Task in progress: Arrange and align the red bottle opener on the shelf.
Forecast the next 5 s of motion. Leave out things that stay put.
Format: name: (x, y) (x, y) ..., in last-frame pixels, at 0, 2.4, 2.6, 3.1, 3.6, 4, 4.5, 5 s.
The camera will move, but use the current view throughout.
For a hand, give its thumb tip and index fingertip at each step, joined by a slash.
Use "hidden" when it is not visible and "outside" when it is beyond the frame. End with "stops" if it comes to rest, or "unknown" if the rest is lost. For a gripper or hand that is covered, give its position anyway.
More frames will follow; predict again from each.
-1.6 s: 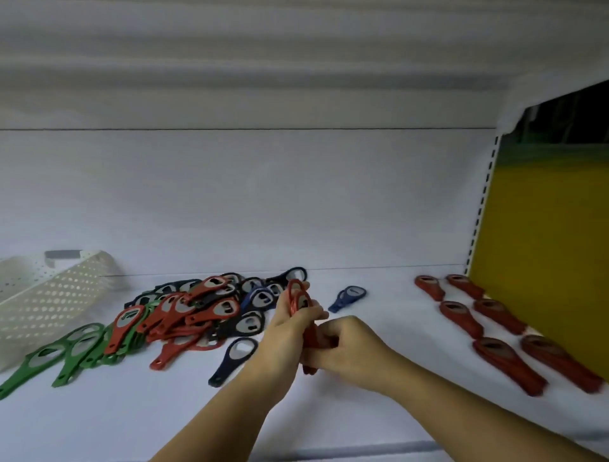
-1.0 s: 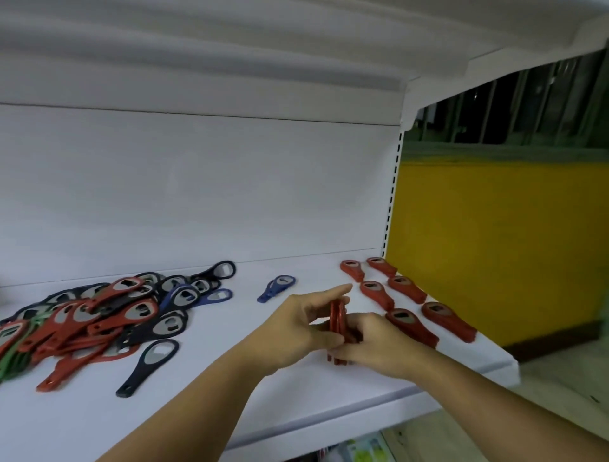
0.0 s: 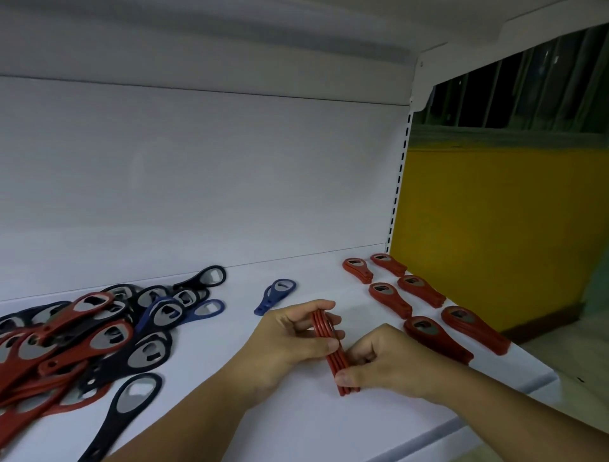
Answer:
stack of red bottle openers: (334, 351) (318, 274) (318, 274) (318, 274) hidden hidden hidden hidden
right hand: (331, 376)/(334, 381) (278, 315)/(284, 323) (276, 316)/(272, 324) (215, 334)/(233, 348) (44, 330)/(39, 313) (15, 266)/outside outside (39, 317)/(49, 316)

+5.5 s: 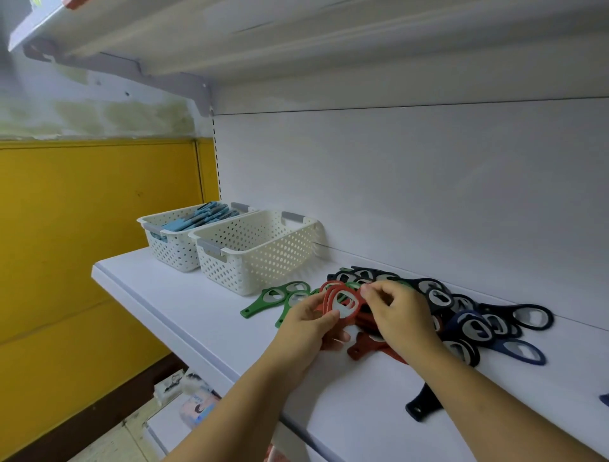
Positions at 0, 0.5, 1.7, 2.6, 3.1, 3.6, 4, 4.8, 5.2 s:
stack of red bottle openers: (339, 310) (327, 306) (301, 300) (307, 303) (334, 309) (565, 407) outside outside outside
left hand: (339, 311)/(348, 296) (328, 302)/(339, 294) (302, 293)/(314, 287) (323, 293)/(327, 289) (345, 302)/(346, 291) (566, 395)/(593, 391) outside outside outside
right hand: (363, 286)/(361, 292) (367, 305)/(373, 294) (327, 330)/(318, 320) (318, 328)/(313, 322) (331, 354)/(356, 362) (542, 441)/(523, 420) outside outside outside

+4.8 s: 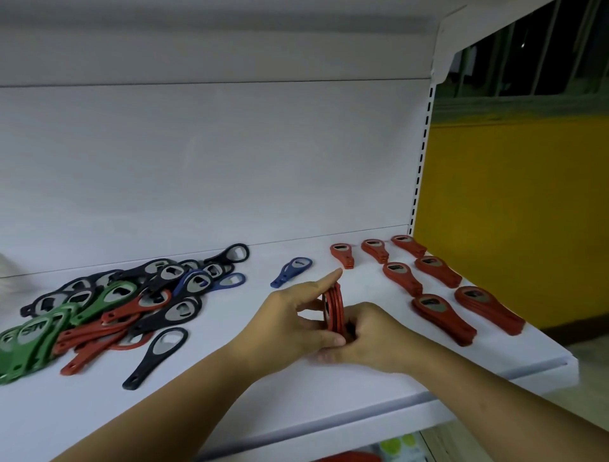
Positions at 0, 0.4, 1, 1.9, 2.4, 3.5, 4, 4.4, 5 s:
stack of red bottle openers: (335, 315) (333, 322) (312, 320) (361, 287) (346, 283) (346, 283) hidden hidden hidden
stack of red bottle openers: hidden hidden hidden hidden hidden hidden (16, 350) (26, 355) (40, 361)
black bottle opener: (168, 315) (168, 315) (168, 315) (168, 315) hidden (188, 304) (218, 288) stops
left hand: (341, 338)/(343, 267) (341, 339)/(345, 288) (321, 320)/(318, 281) (276, 303)/(282, 300) (194, 303)/(209, 293) (120, 294)/(130, 291) (43, 362)/(47, 327) (22, 338)/(56, 329) (50, 339)/(75, 331)
right hand: (311, 354)/(324, 344) (311, 367)/(328, 353) (309, 349)/(318, 350) (344, 289)/(378, 283) (243, 327)/(259, 335) (208, 298)/(204, 282) (146, 330)/(139, 322) (117, 315)/(111, 312) (69, 335)/(63, 334)

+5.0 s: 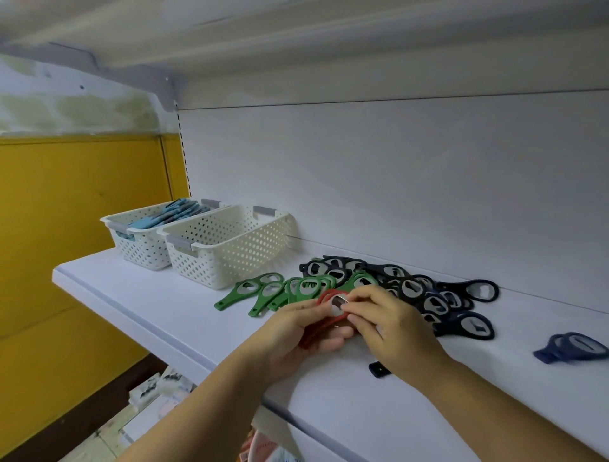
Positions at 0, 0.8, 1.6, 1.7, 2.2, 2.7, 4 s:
stack of red bottle openers: (324, 318) (310, 311) (317, 311) (318, 311) (323, 317) (321, 315) (318, 310)
left hand: (332, 304)/(348, 306) (313, 298)/(328, 297) (317, 305)/(330, 294) (318, 308)/(330, 294) (326, 297)/(339, 298) (330, 311)/(334, 300) (327, 292)/(339, 295)
right hand: (349, 309)/(340, 305) (390, 293)/(386, 294) (358, 325)/(357, 318) (362, 318)/(361, 317) (355, 309)/(345, 305) (361, 324)/(371, 317) (367, 290)/(357, 288)

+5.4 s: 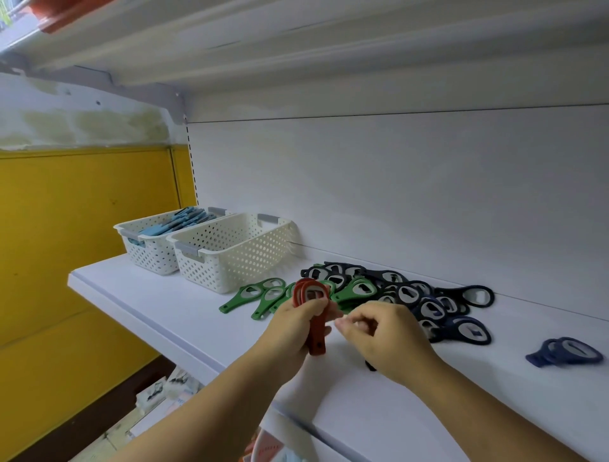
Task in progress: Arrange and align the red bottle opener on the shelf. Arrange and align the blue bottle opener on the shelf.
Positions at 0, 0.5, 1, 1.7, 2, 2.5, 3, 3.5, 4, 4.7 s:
stack of red bottle openers: (313, 313) (338, 315) (336, 341) (312, 350) (332, 365) (479, 399) outside outside outside outside
left hand: (326, 302)/(335, 299) (351, 307)/(351, 293) (345, 346)/(347, 276) (331, 362)/(331, 319) (349, 357)/(353, 314) (485, 393)/(488, 338) outside (581, 430)/(600, 431) (568, 406)/(584, 408) (499, 348)/(516, 355)
right hand: (334, 319)/(347, 329) (327, 347)/(330, 348) (328, 362)/(330, 366) (303, 385)/(317, 388) (329, 396)/(340, 402) (452, 427)/(466, 439) outside outside outside (549, 350)/(582, 372)

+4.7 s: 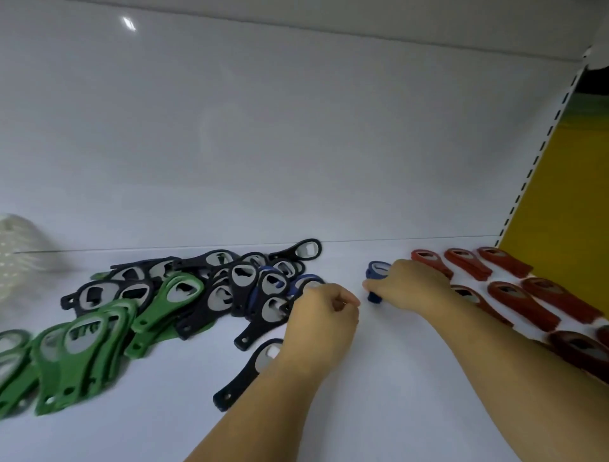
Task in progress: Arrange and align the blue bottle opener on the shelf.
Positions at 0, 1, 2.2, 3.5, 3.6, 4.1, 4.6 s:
stack of blue bottle openers: (377, 279) (292, 278) (311, 279) (237, 272) (235, 273) (278, 288) (222, 277)
blue bottle opener: hidden hidden hidden (306, 279) (320, 271) hidden hidden
left hand: (343, 302)/(360, 305) (294, 266)/(306, 252) (301, 255)/(322, 254) (207, 237)/(243, 235) (207, 238)/(243, 235) (292, 269)/(297, 255) (208, 247)/(214, 243)
right hand: (370, 280)/(392, 289) (341, 275)/(349, 285) (323, 268)/(321, 270) (320, 258)/(326, 266) (331, 245)/(334, 254) (305, 250)/(300, 249) (289, 286)/(285, 289)

